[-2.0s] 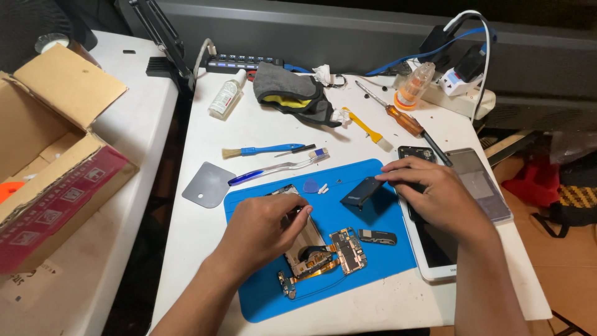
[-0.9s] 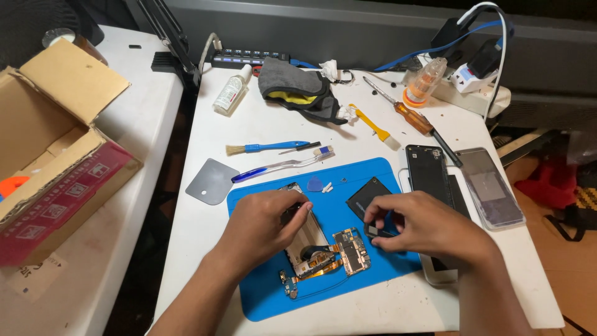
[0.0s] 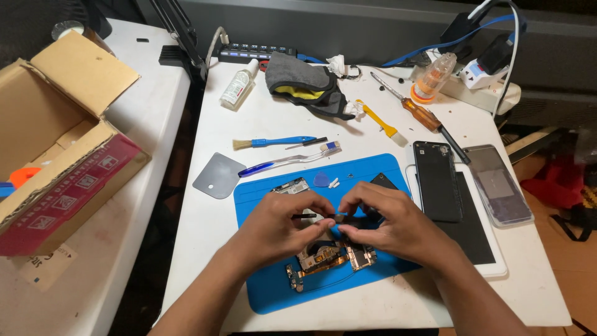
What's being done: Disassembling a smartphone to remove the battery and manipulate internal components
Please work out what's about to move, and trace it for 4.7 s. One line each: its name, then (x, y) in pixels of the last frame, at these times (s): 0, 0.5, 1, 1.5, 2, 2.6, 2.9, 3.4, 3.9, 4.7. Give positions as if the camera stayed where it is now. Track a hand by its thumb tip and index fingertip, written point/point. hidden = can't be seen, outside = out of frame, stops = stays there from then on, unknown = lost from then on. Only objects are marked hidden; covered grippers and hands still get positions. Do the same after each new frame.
small black speaker module: (343, 220) (340, 205) (340, 203) (339, 206) (341, 208) (338, 215) (321, 207) (313, 209) (298, 172) (286, 165)
phone circuit board with flex cable: (359, 254) (359, 254) (359, 254) (359, 254) (359, 254) (359, 254) (357, 247) (360, 252) (306, 259) (292, 217)
thin metal hand tool: (304, 216) (305, 207) (303, 210) (306, 209) (304, 214) (310, 220) (302, 208) (300, 206) (280, 186) (268, 177)
left hand: (331, 222)/(337, 212) (319, 210)/(330, 202) (319, 206)/(331, 204) (320, 211)/(332, 197) (317, 207)/(328, 207) (324, 223)/(335, 209) (306, 210)/(318, 201) (302, 209)/(311, 201) (285, 189)/(289, 171) (271, 177)/(278, 161)
right hand: (343, 228)/(340, 215) (355, 209)/(351, 203) (355, 212)/(355, 212) (353, 210)/(348, 195) (350, 220)/(342, 193) (353, 210)/(346, 212) (359, 264)/(351, 212) (361, 253)/(353, 226) (311, 247)/(298, 227) (328, 213)/(300, 193)

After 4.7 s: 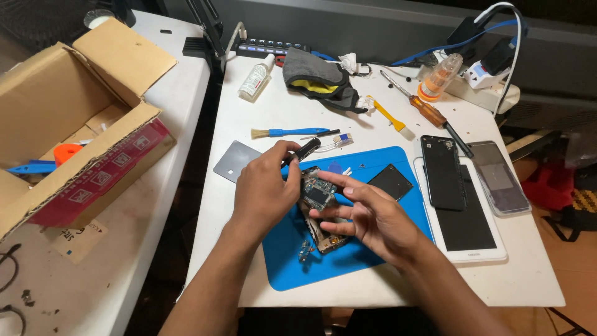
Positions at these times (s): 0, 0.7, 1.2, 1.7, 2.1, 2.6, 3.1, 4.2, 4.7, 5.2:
small black speaker module: (306, 149) (311, 148) (331, 157) (343, 171) (343, 187) (343, 187) (340, 181) (348, 183) (342, 177) (339, 181)
phone circuit board with flex cable: (318, 191) (316, 177) (322, 173) (338, 179) stops
left hand: (292, 160)/(297, 146) (298, 160)/(304, 146) (316, 167)/(326, 152) (326, 177)/(333, 169) (340, 185)/(341, 173) (344, 187)/(348, 178) (339, 183)/(347, 172) (336, 184)/(341, 174) (342, 180)/(343, 177) (339, 176)/(343, 171)
right hand: (347, 191)/(317, 176) (346, 195)/(328, 177) (345, 170)/(333, 166) (356, 179)/(348, 164) (355, 192)/(356, 192) (350, 189)/(347, 192) (349, 188)/(349, 187) (348, 189)/(347, 178) (349, 183)/(350, 177) (347, 192)/(343, 186)

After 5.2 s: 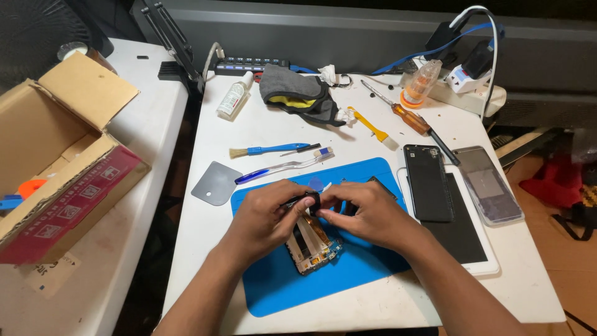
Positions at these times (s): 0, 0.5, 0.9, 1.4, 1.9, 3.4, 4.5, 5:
left hand: (310, 196)/(316, 190) (311, 204)/(315, 183) (310, 201)/(318, 184) (308, 200)/(318, 183) (314, 215)/(320, 182) (308, 200)/(314, 191) (296, 194)/(310, 181) (300, 195)/(309, 183)
right hand: (322, 211)/(317, 205) (321, 215)/(314, 209) (321, 213)/(315, 208) (322, 207)/(323, 186) (322, 203)/(329, 189) (320, 205)/(315, 201) (322, 201)/(312, 192) (325, 198)/(312, 192)

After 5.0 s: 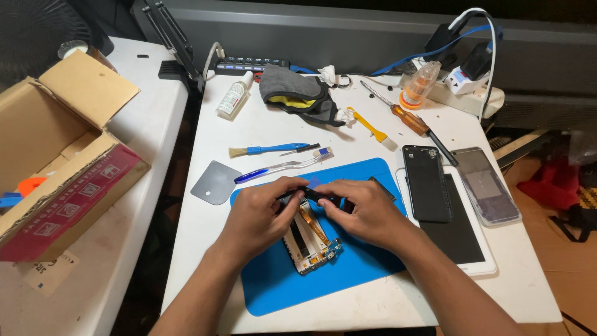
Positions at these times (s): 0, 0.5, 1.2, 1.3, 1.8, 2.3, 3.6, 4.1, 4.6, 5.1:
flat black phone battery: (380, 188) (380, 188) (367, 205) (367, 205) (371, 205) (366, 203) (357, 208) stops
small black speaker module: (317, 195) (318, 196) (312, 197) (314, 200) (320, 199) (334, 208) (347, 172) (336, 177) (335, 177) (342, 169)
thin metal hand tool: hidden hidden hidden hidden hidden (309, 195) (287, 191) (278, 186) (283, 187) hidden
left hand: (299, 194)/(308, 183) (304, 197)/(313, 185) (302, 195)/(309, 180) (303, 197)/(311, 182) (318, 215)/(322, 200) (328, 192)/(335, 187) (317, 179)/(321, 169) (306, 168)/(304, 165) (311, 174)/(308, 169) (324, 193)/(328, 195)
right hand: (324, 198)/(311, 192) (331, 199)/(313, 192) (359, 188)/(352, 178) (360, 193)/(351, 182) (373, 231)/(351, 190) (354, 222)/(354, 187) (340, 193)/(334, 157) (338, 196)/(333, 176) (338, 197)/(334, 178) (343, 189)/(343, 167)

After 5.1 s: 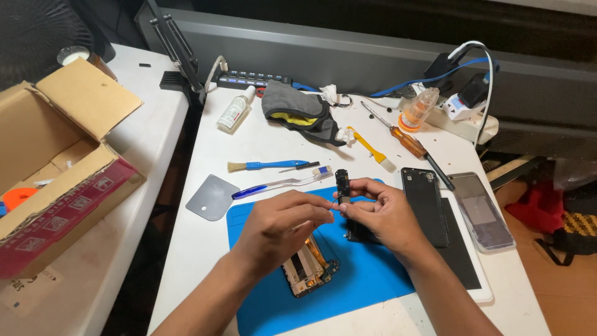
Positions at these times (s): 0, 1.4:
left hand: (327, 216)/(331, 218) (317, 206)/(322, 196)

